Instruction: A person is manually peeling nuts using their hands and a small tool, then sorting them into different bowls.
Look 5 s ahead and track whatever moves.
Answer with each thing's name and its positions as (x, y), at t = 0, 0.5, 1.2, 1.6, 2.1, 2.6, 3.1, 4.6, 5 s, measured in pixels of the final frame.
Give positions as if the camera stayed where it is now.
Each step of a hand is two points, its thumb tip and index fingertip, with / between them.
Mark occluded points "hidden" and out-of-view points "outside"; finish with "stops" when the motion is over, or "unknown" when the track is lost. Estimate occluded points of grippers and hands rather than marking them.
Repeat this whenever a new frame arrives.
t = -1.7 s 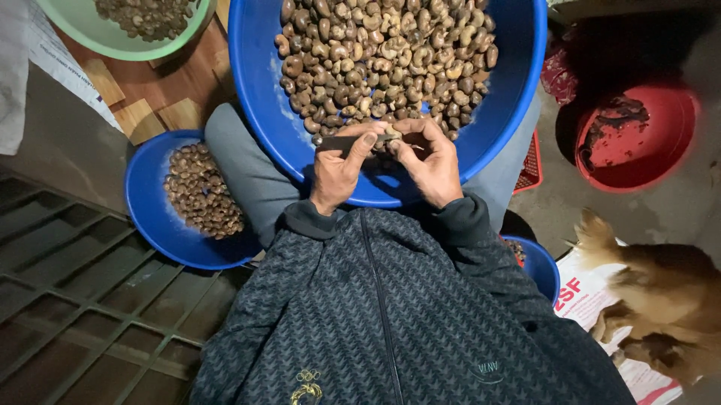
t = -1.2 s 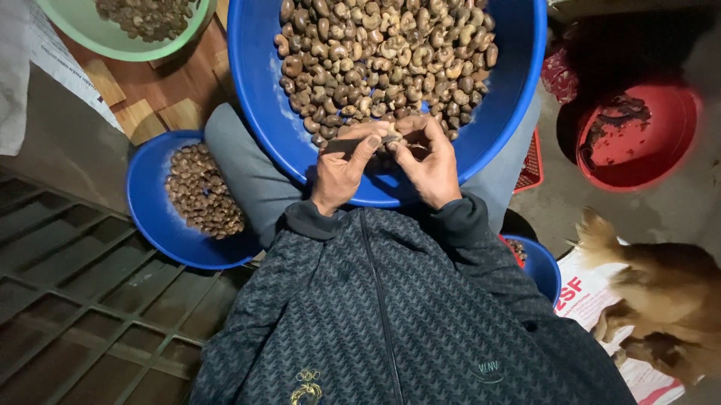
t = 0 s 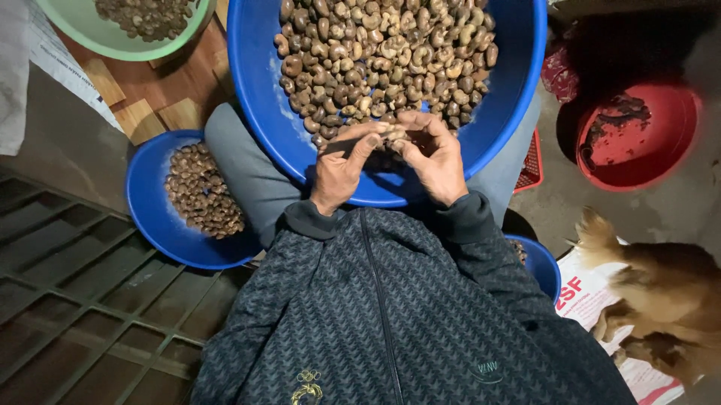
small dark peeling knife: (346, 144) (345, 142) (326, 137) (329, 133) (320, 140) (328, 149) (329, 156) (328, 152) (333, 156)
left hand: (374, 135)/(384, 130) (371, 137)/(381, 131) (351, 128)/(360, 118) (353, 122)/(361, 116) (345, 126)/(353, 114) (352, 138)/(366, 126) (357, 138)/(372, 125) (358, 136)/(371, 128) (366, 140)/(380, 130)
right hand: (398, 143)/(403, 117) (409, 137)/(408, 115) (399, 99)/(404, 99) (394, 105)/(395, 82) (391, 108)/(395, 90) (390, 135)/(385, 119) (395, 136)/(385, 124) (399, 135)/(387, 128) (399, 140)/(397, 127)

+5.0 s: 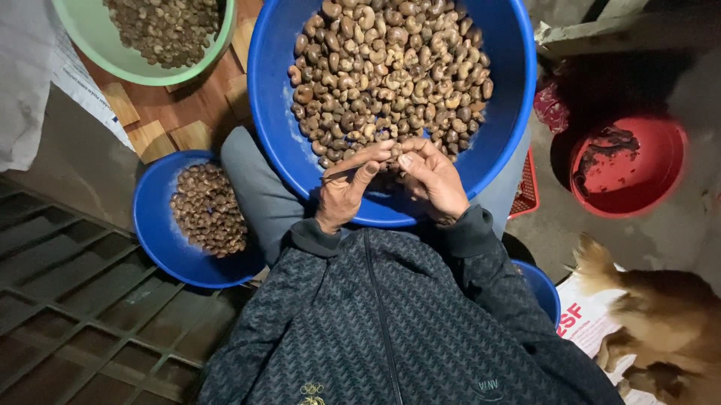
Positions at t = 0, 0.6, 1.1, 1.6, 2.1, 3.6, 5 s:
right hand: (407, 159)/(405, 147) (409, 157)/(399, 140) (409, 158)/(397, 140) (409, 157)/(395, 137) (402, 162)/(396, 138) (402, 158)/(391, 138) (410, 151)/(392, 148)

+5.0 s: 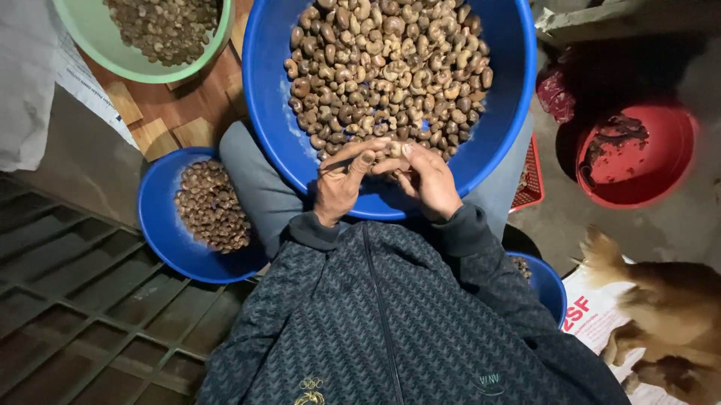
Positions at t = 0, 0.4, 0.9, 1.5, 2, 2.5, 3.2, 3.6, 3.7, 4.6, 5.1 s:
small dark peeling knife: (342, 163) (348, 163) (358, 160) (349, 161) (336, 157) (332, 160) (334, 167) (338, 171) stops
cashew nut: (395, 149) (414, 149) hidden hidden hidden hidden hidden hidden hidden hidden hidden
left hand: (374, 150)/(385, 142) (378, 153)/(388, 148) (379, 149)/(393, 146) (370, 149)/(385, 143) (354, 150)/(367, 145) (355, 153)/(363, 143) (364, 155)/(371, 146) (372, 162)/(378, 153) stops
right hand: (411, 146)/(393, 143) (426, 142)/(404, 148) (555, 218)/(547, 216) (563, 209)/(595, 194) (428, 84)/(430, 67) (412, 111)/(417, 84) (391, 154)/(390, 137) (393, 161)/(393, 138) stops

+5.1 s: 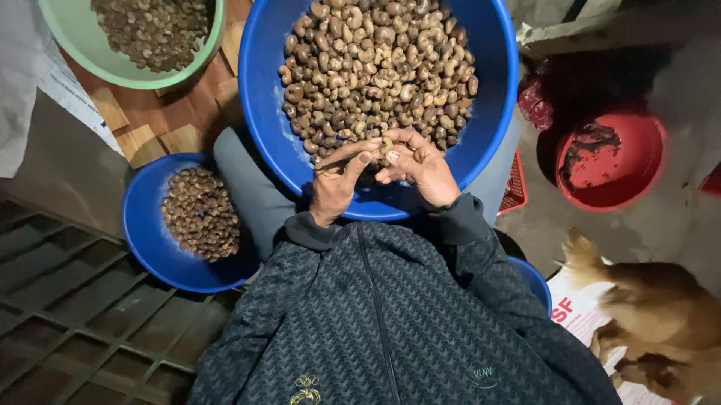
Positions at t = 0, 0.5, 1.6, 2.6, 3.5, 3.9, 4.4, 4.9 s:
small dark peeling knife: (339, 163) (334, 162) (337, 164) (332, 157) (336, 156) (332, 152) (338, 146) (341, 172)
left hand: (372, 155)/(377, 147) (364, 154)/(369, 147) (367, 156)/(374, 151) (358, 148)/(366, 144) (359, 147)/(369, 141) (355, 143)/(362, 134) (356, 138)/(364, 128) (362, 160)/(372, 151)
right hand: (393, 155)/(390, 135) (388, 157)/(388, 136) (381, 162)/(387, 147) (437, 123)/(426, 116) (551, 186)/(565, 175) (437, 75)/(425, 64) (394, 87)/(383, 65) (392, 153)/(392, 144)

